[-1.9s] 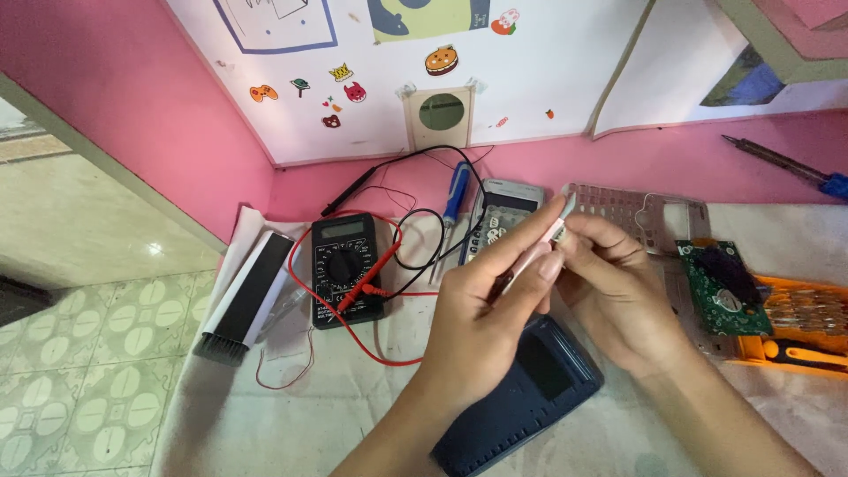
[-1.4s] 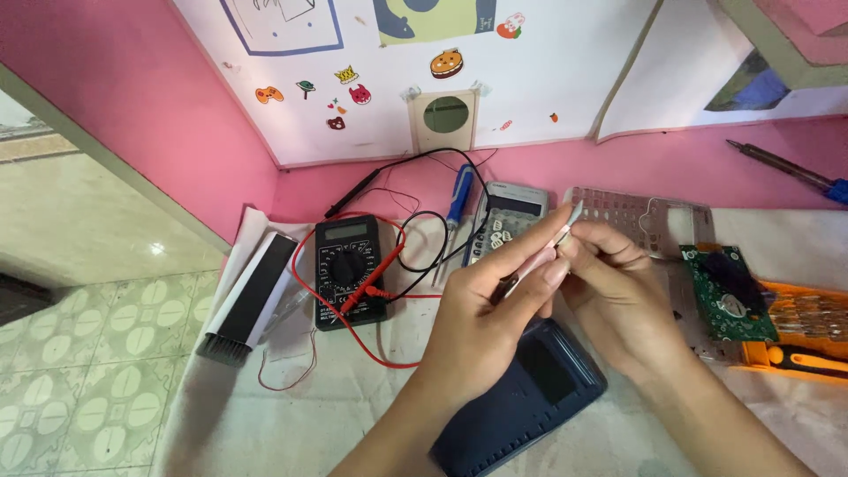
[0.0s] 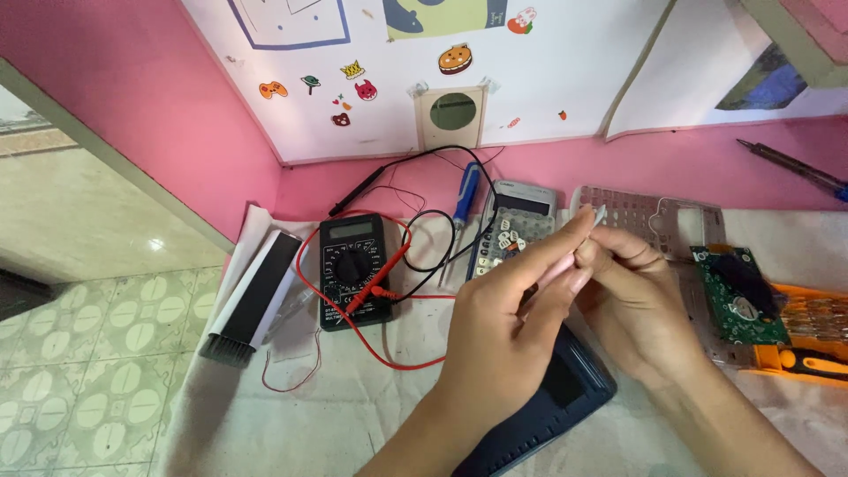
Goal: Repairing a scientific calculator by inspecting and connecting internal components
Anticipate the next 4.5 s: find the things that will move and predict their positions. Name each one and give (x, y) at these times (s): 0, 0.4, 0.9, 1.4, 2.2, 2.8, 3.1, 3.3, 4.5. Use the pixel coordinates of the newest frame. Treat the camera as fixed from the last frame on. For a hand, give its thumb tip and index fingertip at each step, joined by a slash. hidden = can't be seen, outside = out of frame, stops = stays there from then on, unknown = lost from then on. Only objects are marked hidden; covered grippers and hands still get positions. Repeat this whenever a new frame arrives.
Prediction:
pink pen-shaped tool with grey tip: (560, 264) (543, 231) (555, 257) (553, 259) (547, 252) (550, 260) (499, 231) (466, 211) (478, 247)
small white calculator key: hidden (589, 229) (569, 250) (576, 240) (564, 232) (559, 231) (556, 230) (546, 231) hidden
left hand: (577, 275)/(588, 216) (542, 248)/(555, 199) (578, 271)/(584, 209) (575, 268)/(582, 211) (568, 262)/(572, 205) (575, 273)/(578, 211) (523, 238)/(513, 184) (483, 216)/(465, 174) (487, 270)/(481, 223)
right hand: (586, 250)/(585, 232) (587, 234)/(562, 216) (580, 250)/(576, 230) (585, 242)/(580, 227) (575, 241)/(575, 220) (582, 242)/(574, 231) (563, 238)/(558, 218) (545, 240)/(547, 222) (632, 230)/(627, 217)

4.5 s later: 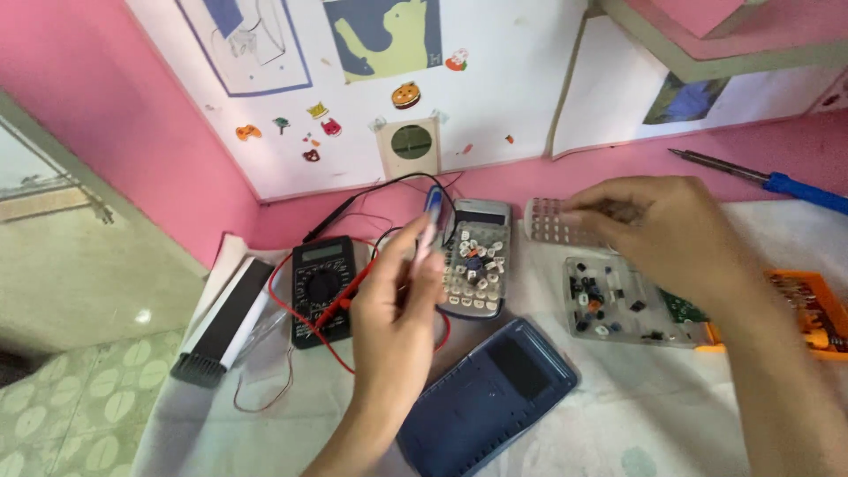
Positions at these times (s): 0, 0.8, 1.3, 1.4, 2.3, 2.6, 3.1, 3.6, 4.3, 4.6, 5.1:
pink pen-shaped tool with grey tip: (425, 241) (452, 264) (456, 265) (456, 266) (456, 266) (456, 266) (458, 265) (461, 265) (460, 266) (463, 268) (457, 263)
left hand: (433, 258)/(429, 222) (457, 283)/(460, 253) (459, 286)/(460, 253) (459, 284)/(462, 252) (461, 285)/(461, 252) (459, 285)/(462, 253) (460, 287)/(462, 253) (462, 286)/(464, 253) (463, 288)/(464, 254) (467, 288)/(468, 258) (460, 284)/(462, 251)
right hand: (568, 219)/(564, 211) (593, 302)/(589, 311) (600, 326)/(586, 316) (594, 309)/(587, 316) (593, 264)/(581, 268) (602, 290)/(581, 291) (612, 328)/(592, 333) (616, 321)/(605, 333) (619, 318)/(601, 329) (627, 316)/(628, 309) (601, 301)/(594, 324)

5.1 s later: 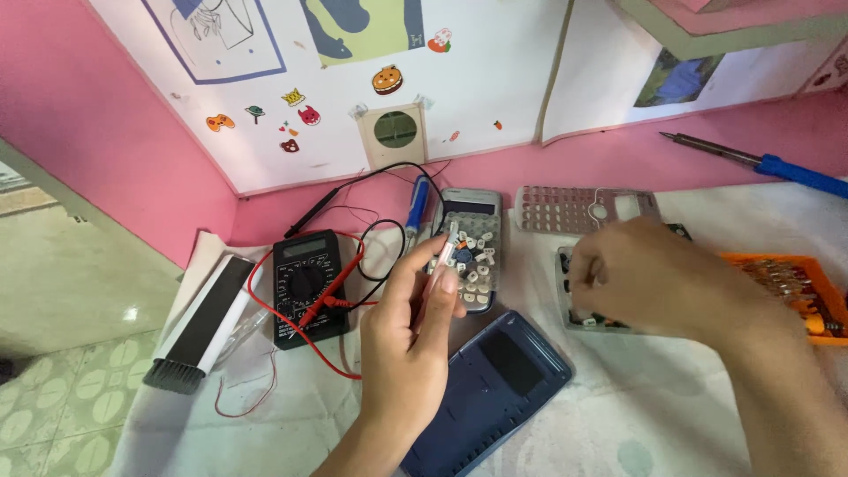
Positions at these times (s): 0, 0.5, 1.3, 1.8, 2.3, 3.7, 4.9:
pink pen-shaped tool with grey tip: (444, 257) (443, 258) (431, 272) (450, 289) (449, 299) (482, 289) (482, 291)
small white calculator key: hidden hidden (449, 267) (483, 281) (478, 283) (515, 275) (511, 278)
left hand: (447, 279)/(450, 244) (448, 279)/(449, 243) (446, 284)/(447, 260) (489, 293)/(482, 273) (482, 292)/(472, 279) (469, 299)/(498, 257) (468, 302)/(495, 262)
right hand: (594, 291)/(587, 315) (602, 292)/(583, 312) (459, 276)/(441, 271) (499, 281)/(481, 267) (506, 268)/(476, 269) (517, 290)/(524, 266) (502, 291)/(496, 241)

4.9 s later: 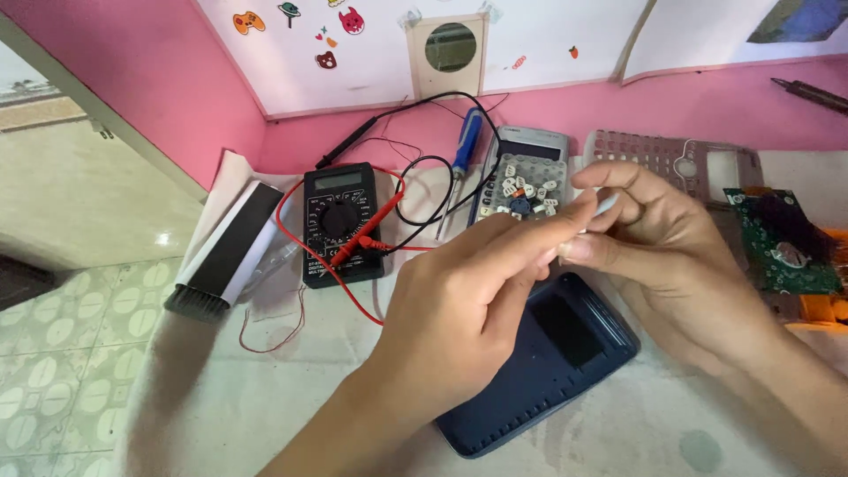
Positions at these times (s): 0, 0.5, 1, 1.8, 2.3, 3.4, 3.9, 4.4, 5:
pink pen-shaped tool with grey tip: (556, 241) (557, 236) (566, 235) (564, 229) (523, 194) (553, 220) (554, 226) (554, 223) (566, 222)
small white calculator key: (580, 232) (586, 232) (584, 238) (582, 216) (582, 201) (571, 216) (562, 229) (570, 227) (579, 224)
left hand: (533, 254)/(581, 207) (550, 251)/(577, 222) (548, 249)/(569, 252) (537, 252)/(564, 235) (511, 221)/(524, 183) (540, 247)/(555, 233) (540, 248)/(559, 236) (544, 245)/(565, 227) (547, 246)/(577, 218)
right hand: (567, 246)/(567, 185) (577, 247)/(582, 185) (575, 252)/(568, 190) (571, 242)/(563, 190) (588, 225)/(578, 184) (577, 228)/(549, 213) (578, 221)/(554, 238) (581, 223)/(557, 230) (585, 233)/(570, 221)

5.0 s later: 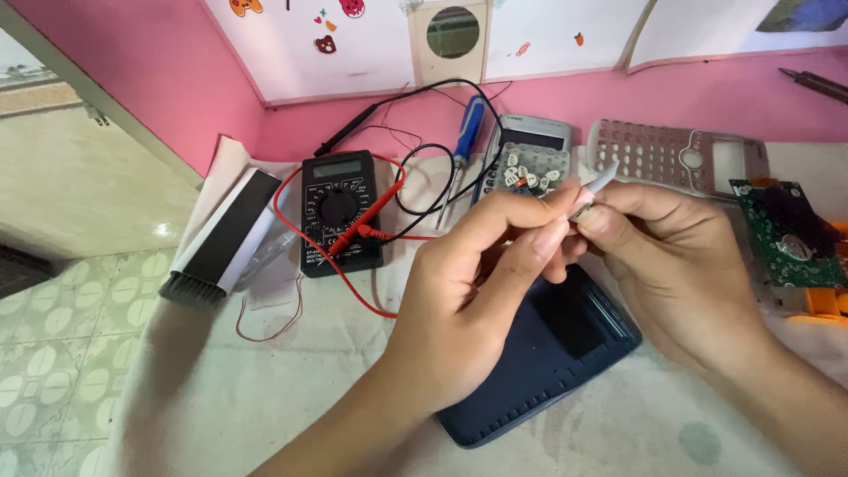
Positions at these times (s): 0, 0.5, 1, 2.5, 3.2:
pink pen-shaped tool with grey tip: (570, 209) (572, 211) (573, 215) (565, 226) (560, 228)
small white calculator key: (582, 213) (575, 222) (569, 230) hidden hidden
left hand: (550, 234)/(581, 205) (547, 244)/(572, 230) (551, 241)/(573, 236) (559, 249)/(573, 212) (561, 250)/(567, 230)
right hand: (588, 223)/(573, 211) (582, 222)/(574, 213) (580, 226)/(575, 221) (599, 209)/(577, 209) (590, 213)/(566, 212)

